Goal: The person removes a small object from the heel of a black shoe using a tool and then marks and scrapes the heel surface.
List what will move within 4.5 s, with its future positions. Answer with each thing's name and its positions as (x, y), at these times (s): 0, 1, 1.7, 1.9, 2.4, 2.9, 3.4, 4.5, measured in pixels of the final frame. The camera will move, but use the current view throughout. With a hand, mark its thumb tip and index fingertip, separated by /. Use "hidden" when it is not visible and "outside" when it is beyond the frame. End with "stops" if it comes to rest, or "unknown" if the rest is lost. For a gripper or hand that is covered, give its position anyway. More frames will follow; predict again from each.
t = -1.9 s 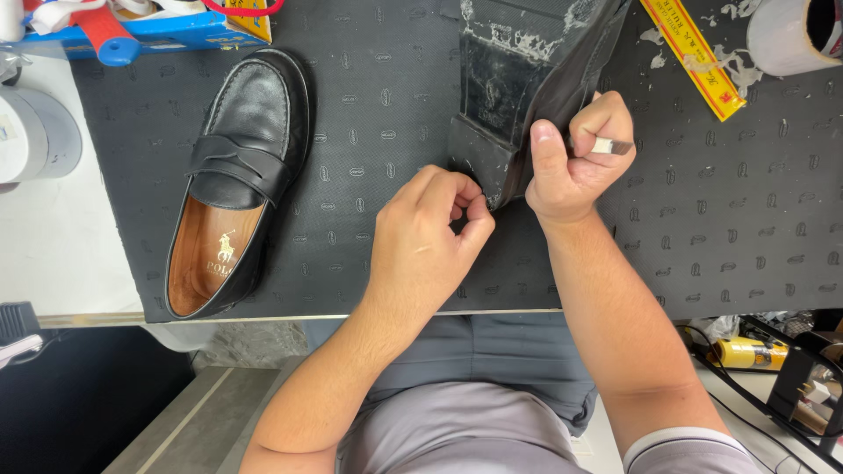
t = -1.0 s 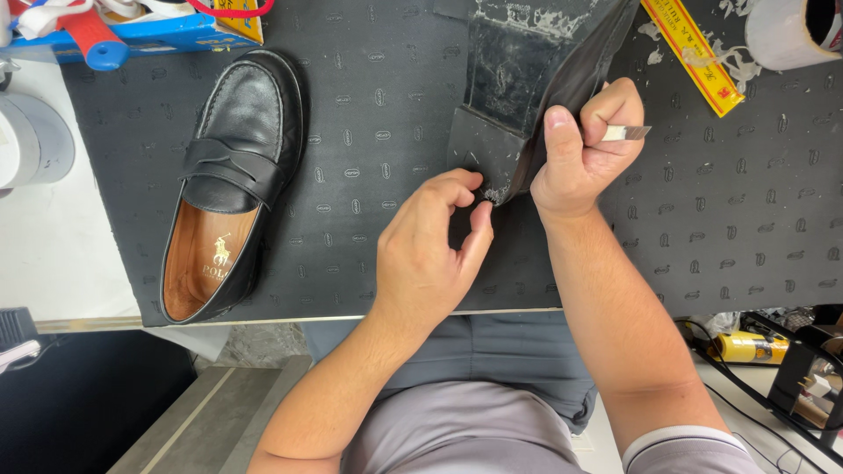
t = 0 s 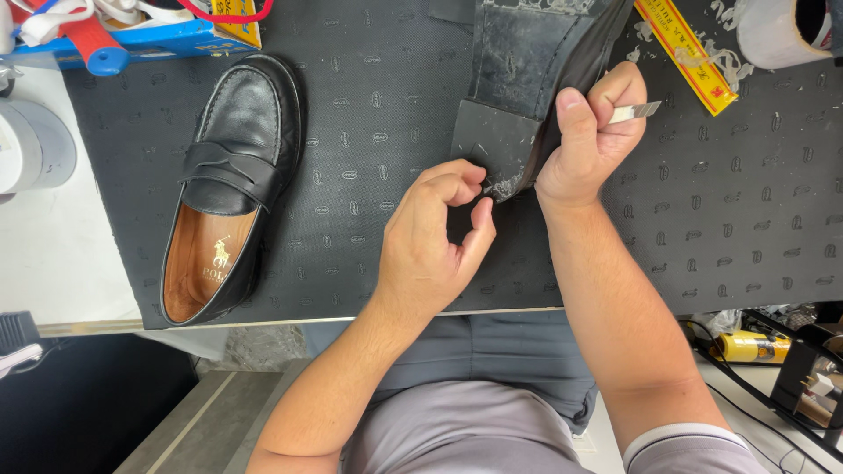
black loafer with worn sole: (537, 50) (533, 53) (408, 129) (329, 139) (319, 178) (317, 180) stops
small blade with white taped grip: (628, 113) (627, 109) (541, 113) (576, 122) (534, 147) (494, 171) (471, 167) (479, 169)
left hand: (488, 203)/(466, 189) (506, 216)/(503, 206) (434, 233)/(433, 149) (399, 234)/(376, 153) (413, 206)/(374, 128) (407, 207)/(365, 126) stops
right hand: (570, 78)/(599, 116) (563, 78)/(598, 109) (501, 147)/(534, 152) (533, 114)/(552, 126) (477, 189)/(524, 180) (500, 185)/(507, 181) (478, 174)/(468, 153) (479, 179)/(477, 150)

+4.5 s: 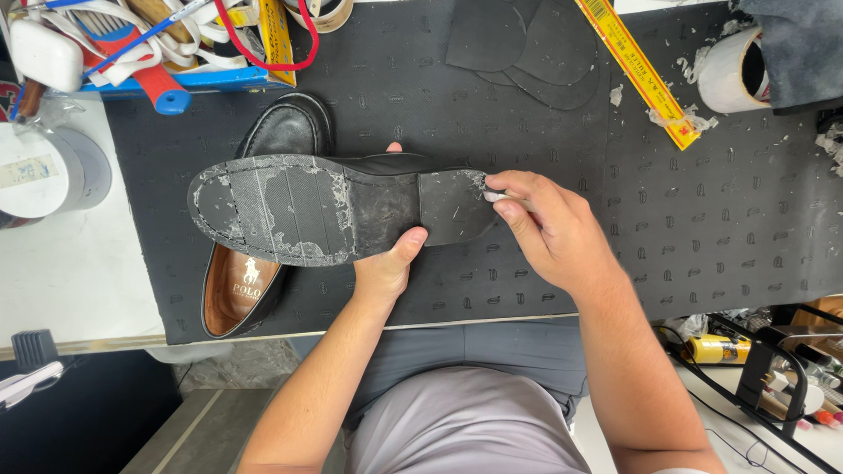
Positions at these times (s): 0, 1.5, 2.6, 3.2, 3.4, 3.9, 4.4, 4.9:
black loafer with worn sole: (342, 207) (343, 209) (354, 223) (391, 238) (409, 245) (445, 220) (442, 227) (439, 229)
small blade with white taped grip: (497, 196) (495, 196) (510, 180) (542, 154) (534, 177) (554, 118) (516, 166) (500, 159)
left hand: (428, 230)/(388, 158) (430, 231)/(390, 159) (426, 247)/(385, 168) (500, 366)/(496, 291) (405, 302)/(375, 249) (475, 232)/(446, 137) (470, 211)/(480, 112) (469, 214)/(478, 114)
right hand: (497, 205)/(495, 180) (495, 202)/(495, 185) (483, 205)/(497, 156) (502, 158)/(508, 142) (491, 174)/(497, 162) (506, 113)/(514, 103) (507, 169)/(511, 153) (485, 161)/(496, 148)

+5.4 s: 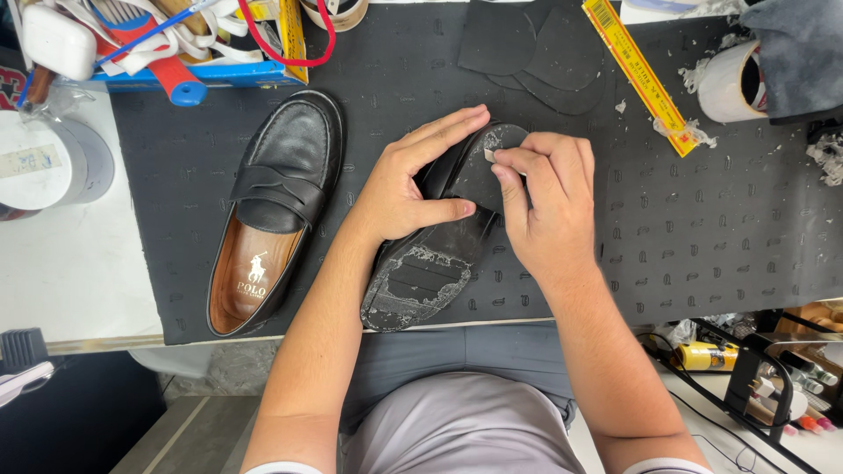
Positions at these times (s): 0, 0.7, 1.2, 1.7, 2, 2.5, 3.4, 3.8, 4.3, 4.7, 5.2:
small blade with white taped grip: (493, 157) hidden hidden hidden hidden (508, 157) (508, 154) (519, 156) (517, 165) (518, 161) (519, 156)
right hand: (496, 165)/(500, 157) (494, 162)/(493, 146) (498, 157)/(497, 139) (504, 168)/(501, 147) (509, 168)/(501, 146) (503, 164)/(500, 145) (500, 158)/(493, 142) (503, 155)/(501, 142) (508, 168)/(505, 147) (503, 161)/(496, 147) (505, 156)/(502, 140)

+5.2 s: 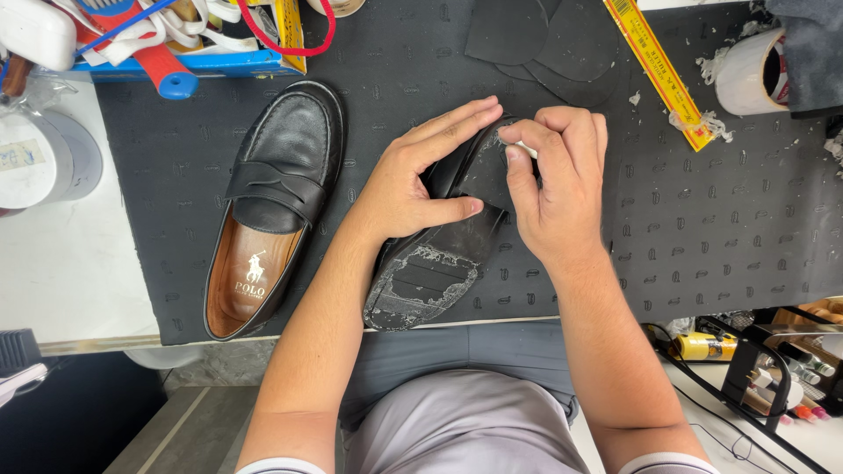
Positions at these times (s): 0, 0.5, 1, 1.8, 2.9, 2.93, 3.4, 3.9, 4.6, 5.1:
black loafer with worn sole: (445, 228) (457, 224) (494, 244) (492, 246) (502, 247) (501, 247) (503, 249) (500, 247) (519, 261) (505, 247)
left hand: (480, 214)/(497, 115) (487, 212)/(496, 114) (496, 170)/(513, 138) (499, 145)/(499, 133) (500, 163)/(499, 148) (500, 160)/(499, 146) (488, 156)/(490, 140) (491, 155)/(486, 143) (490, 163)/(487, 154) (502, 163)/(489, 141)
right hand: (510, 149)/(507, 132) (532, 141)/(551, 104) (556, 162)/(519, 132) (549, 158)/(517, 120) (552, 146)/(511, 115) stops

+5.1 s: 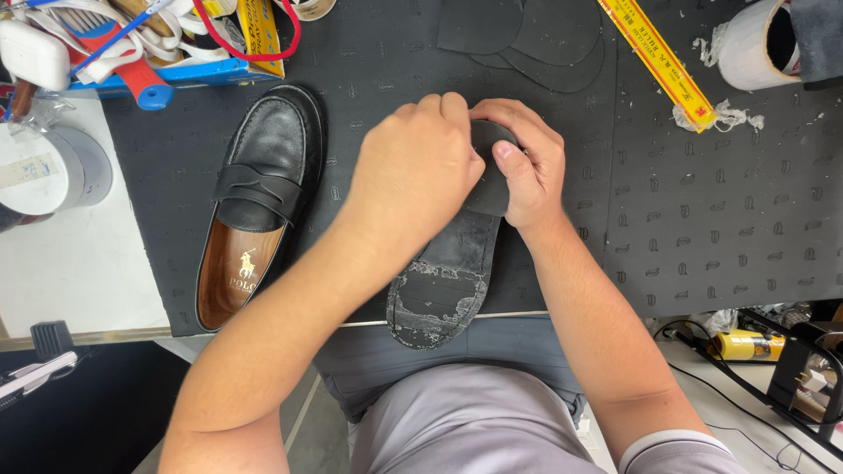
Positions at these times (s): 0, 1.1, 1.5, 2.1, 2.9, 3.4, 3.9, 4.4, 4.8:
left hand: (464, 150)/(447, 129) (466, 143)/(460, 134) (456, 143)/(447, 125) (440, 139)/(439, 118) (449, 160)/(435, 148) (451, 143)/(437, 146) (447, 144)/(439, 137) (393, 140)/(393, 166) (444, 196)/(432, 183)

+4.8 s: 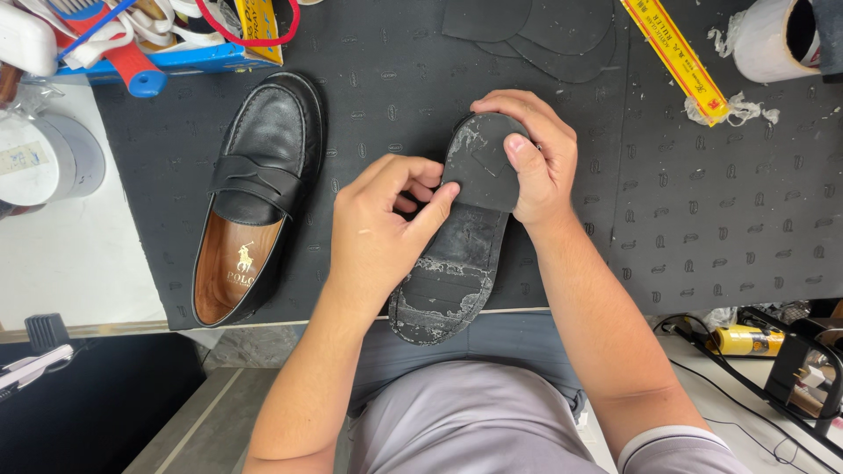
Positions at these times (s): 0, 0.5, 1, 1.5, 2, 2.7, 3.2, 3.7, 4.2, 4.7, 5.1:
small blade with white taped grip: hidden hidden hidden hidden (558, 192) (519, 187) (515, 187) (528, 193) (518, 189) (522, 186) (525, 183)
left hand: (454, 187)/(441, 174) (438, 184)/(423, 174) (446, 192)/(430, 167) (486, 209)/(458, 130) (502, 208)/(487, 117) stops
right hand: (504, 124)/(471, 94) (506, 127)/(473, 94) (508, 127)/(474, 97) (518, 127)/(505, 79) (560, 196)/(570, 192) (522, 200)/(518, 181) (527, 198)/(519, 183) (527, 198)/(521, 182) (524, 198)/(520, 182) (523, 199)/(513, 182) (523, 187)/(517, 172)

